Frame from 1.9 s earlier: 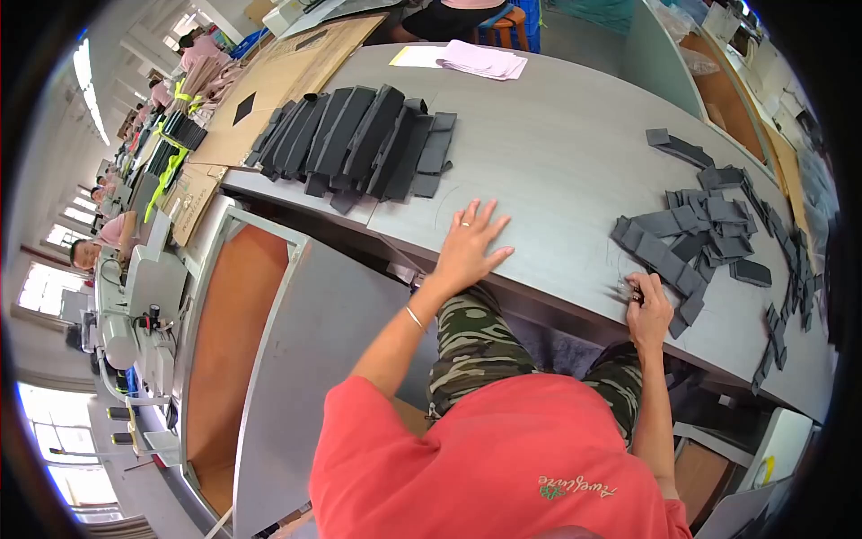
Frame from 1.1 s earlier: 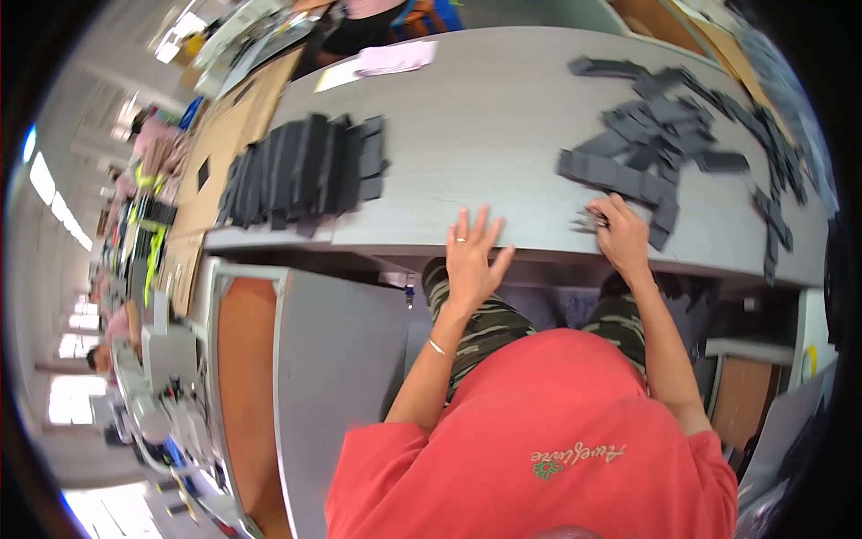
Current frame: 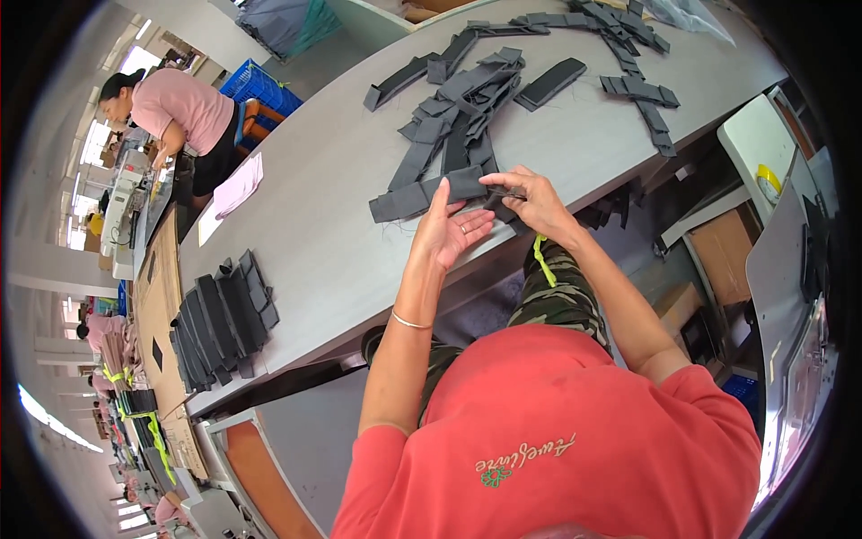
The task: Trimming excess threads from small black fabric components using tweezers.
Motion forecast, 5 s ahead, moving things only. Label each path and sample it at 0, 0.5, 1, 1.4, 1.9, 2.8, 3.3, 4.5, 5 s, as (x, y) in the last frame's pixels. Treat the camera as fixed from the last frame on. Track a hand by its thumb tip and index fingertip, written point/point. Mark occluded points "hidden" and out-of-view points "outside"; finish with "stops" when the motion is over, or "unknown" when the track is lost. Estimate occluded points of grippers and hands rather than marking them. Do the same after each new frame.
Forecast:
black fabric strip with grey loops: (431, 194) (423, 183) (362, 228) (370, 241) (374, 239) (382, 252) (404, 255) (410, 249) (419, 265)
thread snips with neon yellow ribbon: (504, 195) (491, 224) (508, 179) (440, 199) (415, 200) (417, 242) (410, 218) (411, 274) (425, 228)
left hand: (442, 177)/(463, 205) (444, 164)/(458, 194) (378, 234)/(389, 224) (377, 251)/(381, 237) (392, 262)/(388, 240) (398, 277)/(390, 256) (424, 291)/(409, 264) (425, 285)/(422, 271) (430, 295)/(426, 282)
right hand: (505, 202)/(483, 178) (507, 225)/(470, 215) (506, 186)/(490, 169) (441, 210)/(432, 192) (416, 204)/(409, 197) (413, 247)/(401, 235) (411, 224)/(405, 211) (422, 272)/(412, 265) (424, 234)/(420, 224)

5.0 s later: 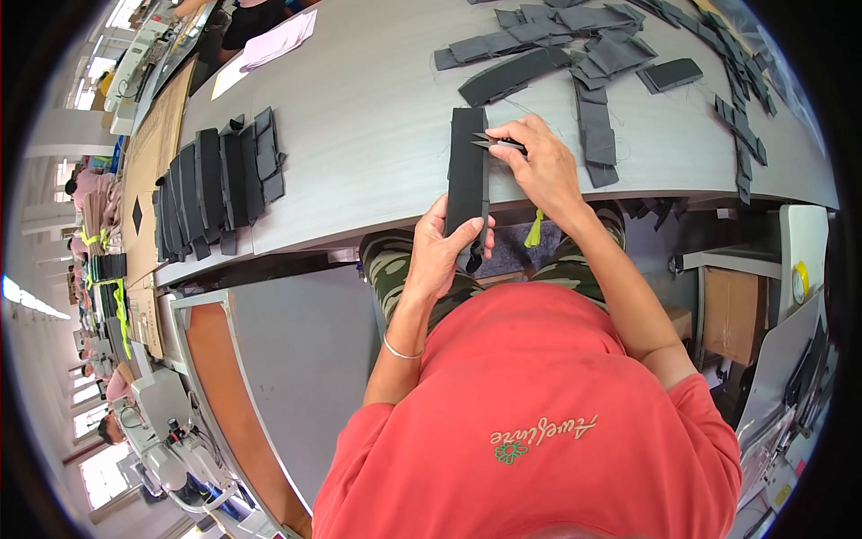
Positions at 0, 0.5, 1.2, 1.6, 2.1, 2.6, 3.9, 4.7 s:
black fabric strip with grey loops: (467, 179) (474, 190) (474, 193) (458, 198) (429, 157) (429, 143) (460, 177) (442, 153)
thread snips with neon yellow ribbon: (498, 143) (485, 146) (479, 153) (497, 137) (475, 191) (467, 194) (528, 138) (495, 103)
left hand: (481, 218)/(478, 201) (485, 225)/(485, 207) (481, 231)/(481, 216) (481, 261)/(469, 193) (462, 204)/(443, 165) (459, 205)/(441, 162) (456, 213)/(442, 194) (437, 175)/(418, 146)
right hand: (495, 149)/(493, 136) (488, 152)/(486, 143) (486, 156)/(486, 150) (488, 143)/(486, 131) (475, 199)/(465, 182) (471, 200)/(465, 186) (486, 145)/(485, 152) (462, 111)/(469, 118)

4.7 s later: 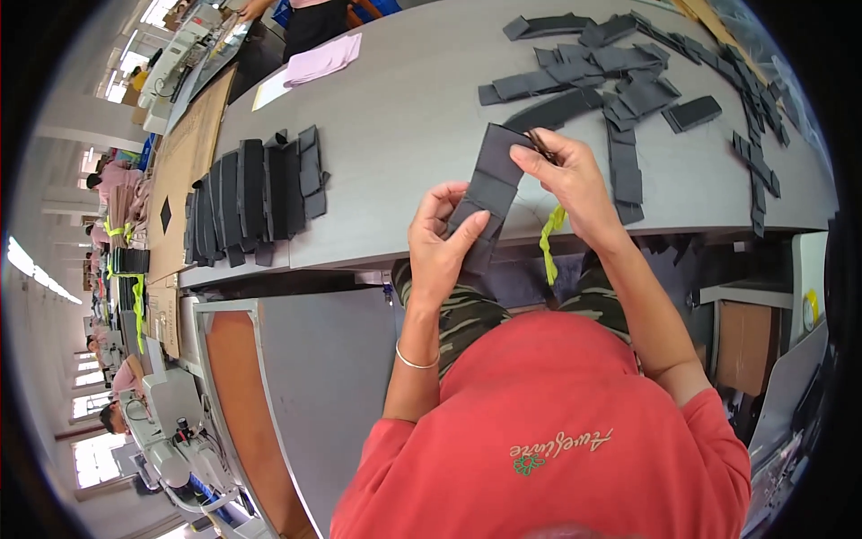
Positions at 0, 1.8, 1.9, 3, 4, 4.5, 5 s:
black fabric strip with grey loops: (490, 191) (501, 207) (501, 208) (463, 183) (452, 206) (441, 200) (442, 204)
thread snips with neon yellow ribbon: (541, 148) (539, 202) (543, 197) (532, 241) (533, 239) (529, 221) (527, 219)
left hand: (484, 212)/(467, 183) (491, 224)/(484, 204) (492, 226)/(485, 206) (481, 213)/(462, 185) (459, 203)/(445, 192) (461, 210)/(434, 194) (467, 216)/(433, 196)
right hand: (512, 154)/(516, 161) (539, 214)/(535, 199) (541, 211)/(537, 194) (522, 237)/(505, 224) (517, 244)/(515, 227) (518, 229)/(515, 214) (525, 221)/(520, 215)

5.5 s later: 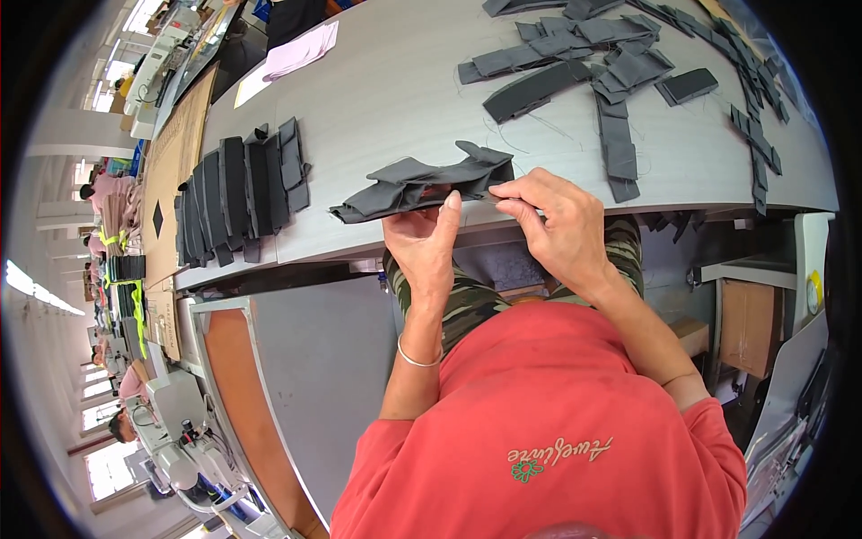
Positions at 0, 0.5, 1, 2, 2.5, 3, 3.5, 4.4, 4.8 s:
black fabric strip with grey loops: (423, 186) (426, 188) (430, 191) (468, 174) (476, 168) (468, 167) (493, 163) (496, 116) (518, 90)
thread snips with neon yellow ribbon: (504, 198) (525, 204) (532, 198) (538, 166) (546, 161) (539, 157) (578, 141) (568, 119) (595, 122)
left hand: (455, 198)/(418, 178) (449, 203)/(421, 182) (434, 197)/(423, 173) outside outside unknown
right hand: (504, 201)/(503, 195) (503, 208)/(496, 206) (508, 207)/(515, 194) (512, 175)/(525, 181) (519, 170)/(529, 174) (514, 165)/(525, 169) (543, 146)/(552, 150) (530, 130)/(540, 134) (572, 120)/(568, 114)

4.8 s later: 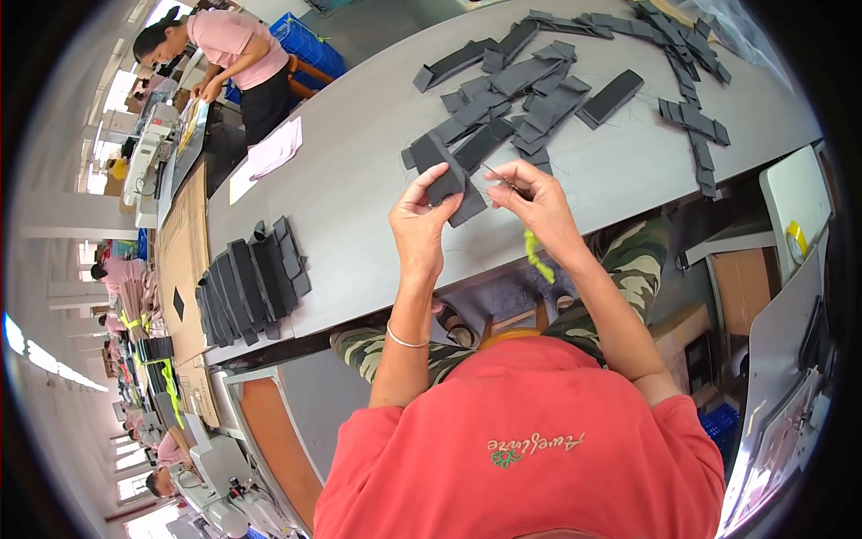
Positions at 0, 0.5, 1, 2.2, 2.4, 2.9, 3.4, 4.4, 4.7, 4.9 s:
black fabric strip with grey loops: (444, 175) (432, 180) (430, 193) (429, 197) (430, 197) (435, 198) (446, 208) (461, 291) (468, 296) (471, 298)
thread snips with neon yellow ribbon: (509, 186) (483, 213) (484, 217) (501, 218) (498, 218) (494, 220) (504, 235) (493, 203) (493, 224) (493, 220)
left hand: (458, 197)/(443, 165) (442, 198)/(426, 167) (439, 209)/(422, 178) (433, 213)/(418, 178) (432, 214)/(418, 179) (435, 215)/(423, 179) (435, 213)/(433, 186) (435, 217)/(450, 216) (441, 224)/(452, 219) (447, 230)/(461, 225)
right hand: (488, 193)/(487, 185) (485, 219)/(479, 204) (482, 223)/(484, 212) (493, 227)/(494, 214) (490, 228)/(488, 217) (489, 228)/(491, 215) (484, 233)/(476, 216) (488, 214)/(482, 191) (487, 238)/(477, 216) (485, 234)/(475, 213)

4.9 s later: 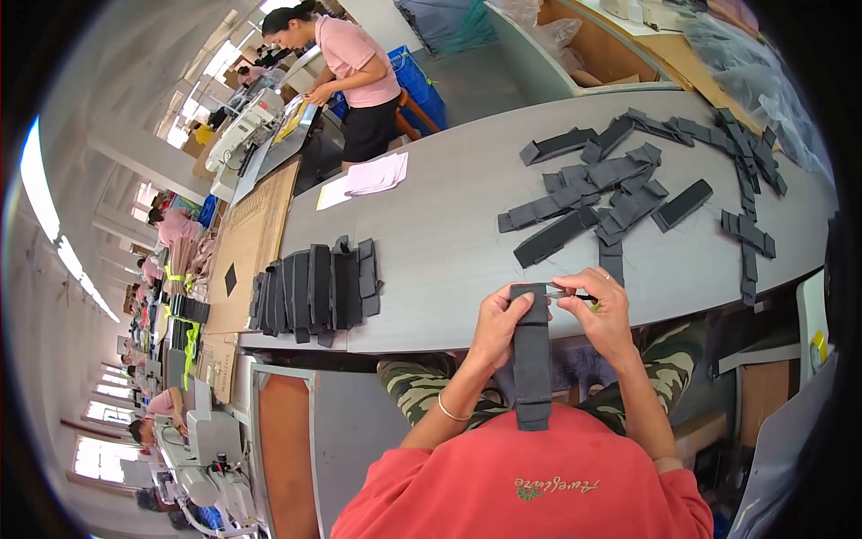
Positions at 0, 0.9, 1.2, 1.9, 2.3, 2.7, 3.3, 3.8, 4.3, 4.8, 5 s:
black fabric strip with grey loops: (532, 357) (534, 368) (534, 369) (534, 370) (532, 371) (535, 368) (538, 374) (537, 379) (539, 379) (532, 375) (533, 375)
thread snips with neon yellow ribbon: (570, 294) (568, 324) (571, 320) (554, 307) (555, 306) (556, 300) (547, 317) (550, 317) (563, 313) (565, 316) (554, 322)
left hand: (527, 294)/(539, 292) (539, 313)/(547, 306) (538, 306)/(540, 302) (543, 310)/(531, 288) (544, 314)/(530, 289) (542, 321)/(531, 284) (542, 332)/(541, 296) (538, 336)/(538, 318) (539, 341)/(546, 333) (530, 329)/(535, 322) (532, 331)/(535, 325)
right hand: (560, 305)/(557, 284) (551, 328)/(554, 329) (557, 329)/(559, 310) (566, 310)/(562, 301) (567, 308)/(560, 301) (568, 304)/(562, 298) (552, 319)/(549, 311) (559, 320)/(551, 311) (567, 320)/(558, 306) (571, 321)/(564, 310) (564, 325)/(558, 315)

